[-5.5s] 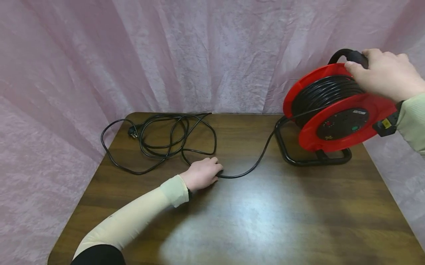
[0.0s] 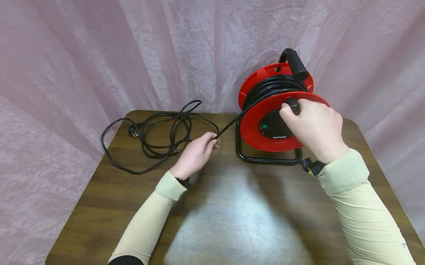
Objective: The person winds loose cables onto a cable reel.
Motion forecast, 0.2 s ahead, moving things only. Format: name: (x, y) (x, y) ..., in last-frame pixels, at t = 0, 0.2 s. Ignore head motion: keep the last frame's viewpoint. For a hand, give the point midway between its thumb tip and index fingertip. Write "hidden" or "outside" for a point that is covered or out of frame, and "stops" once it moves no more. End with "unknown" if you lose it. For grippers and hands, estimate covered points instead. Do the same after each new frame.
left hand: (216, 140) (214, 128)
right hand: (291, 114) (302, 115)

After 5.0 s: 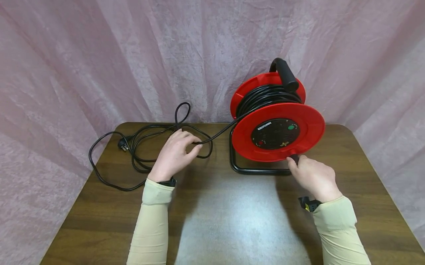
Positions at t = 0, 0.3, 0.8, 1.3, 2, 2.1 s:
right hand: (292, 165) (286, 168) (275, 169) (267, 169) (264, 170) (263, 171)

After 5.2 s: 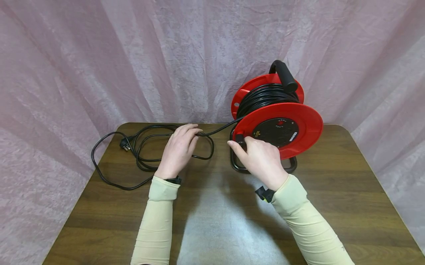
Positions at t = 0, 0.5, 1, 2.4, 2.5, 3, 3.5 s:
black cable with plug: (153, 147) (153, 147) (152, 147) (152, 147) (159, 147) (175, 151) (178, 150)
left hand: (199, 134) (199, 132) (201, 124) (208, 126) (209, 129) (209, 129) (212, 130)
right hand: (237, 149) (238, 144) (242, 141) (268, 125) (268, 124) (279, 123) (300, 123)

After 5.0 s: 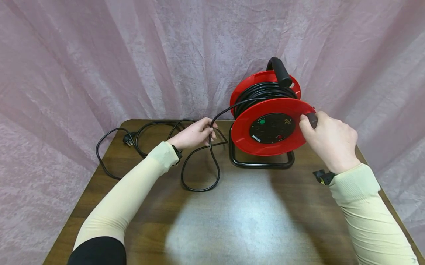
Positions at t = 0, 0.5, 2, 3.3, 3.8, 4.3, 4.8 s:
black cable with plug: (176, 141) (174, 140) (168, 140) (168, 143) stops
left hand: (213, 129) (213, 131) (216, 139) (215, 151) (216, 155) (217, 160) (216, 169)
right hand: (311, 125) (313, 128) (311, 138) (304, 147) (301, 149) (299, 149) (296, 152)

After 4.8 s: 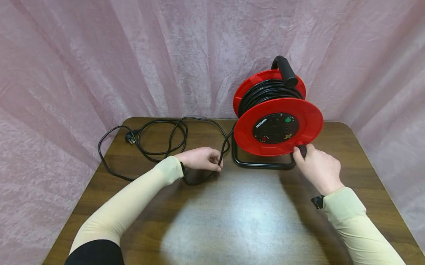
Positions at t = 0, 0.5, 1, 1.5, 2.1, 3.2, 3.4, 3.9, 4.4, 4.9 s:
left hand: (219, 168) (217, 171) (211, 168) (209, 165) (209, 157) (218, 155) (213, 157) (206, 159) (212, 153) (209, 153)
right hand: (300, 153) (294, 155) (288, 158) (283, 159) (276, 160) (265, 162) (261, 162) (258, 162) (249, 159) (248, 159)

